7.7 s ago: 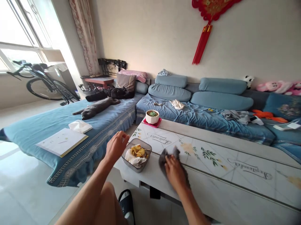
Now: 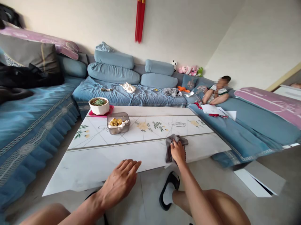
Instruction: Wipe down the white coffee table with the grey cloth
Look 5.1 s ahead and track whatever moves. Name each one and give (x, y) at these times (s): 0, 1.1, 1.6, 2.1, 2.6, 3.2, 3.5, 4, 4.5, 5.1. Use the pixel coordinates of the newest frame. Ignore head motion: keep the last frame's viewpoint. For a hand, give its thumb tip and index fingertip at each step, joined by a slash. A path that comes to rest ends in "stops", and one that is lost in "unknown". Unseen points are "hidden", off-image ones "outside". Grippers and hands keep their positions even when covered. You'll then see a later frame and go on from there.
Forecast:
grey cloth: (175, 146) (181, 154) (120, 164) (143, 162) (113, 154) (102, 153) (107, 154) (97, 152) (95, 150) (102, 148)
left hand: (134, 171)/(142, 163) (181, 158)/(185, 150) (121, 163)/(126, 154) (141, 160)/(146, 152) (113, 152)/(116, 144) (108, 152)/(111, 144) (109, 153)/(112, 145) (102, 151)/(104, 143) (99, 150)/(102, 142) (104, 148)/(105, 141)
right hand: (169, 144)/(170, 140) (200, 147)/(195, 149) (195, 170)/(195, 175) unknown

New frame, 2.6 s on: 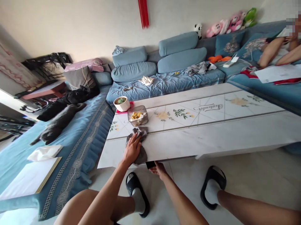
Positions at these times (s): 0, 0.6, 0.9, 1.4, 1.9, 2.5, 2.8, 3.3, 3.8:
grey cloth: (138, 144) (129, 143) (133, 144) (125, 142) (124, 140) (129, 139) (128, 144) (123, 143) (122, 142)
left hand: (137, 142)/(139, 135) (133, 142)/(135, 136) (134, 143)/(136, 136) (129, 141)/(130, 135) (126, 141)/(128, 134) (130, 139)/(131, 133) (130, 144)/(133, 137) (127, 142)/(128, 135) (125, 142)/(126, 136)
right hand: (153, 156)/(154, 165) (152, 159)/(151, 167) (150, 170)/(151, 168) (149, 169)/(151, 167) (156, 161)/(149, 165) (154, 162)/(150, 167) (151, 168)/(153, 168) (149, 169)/(151, 167) (153, 162)/(151, 166)

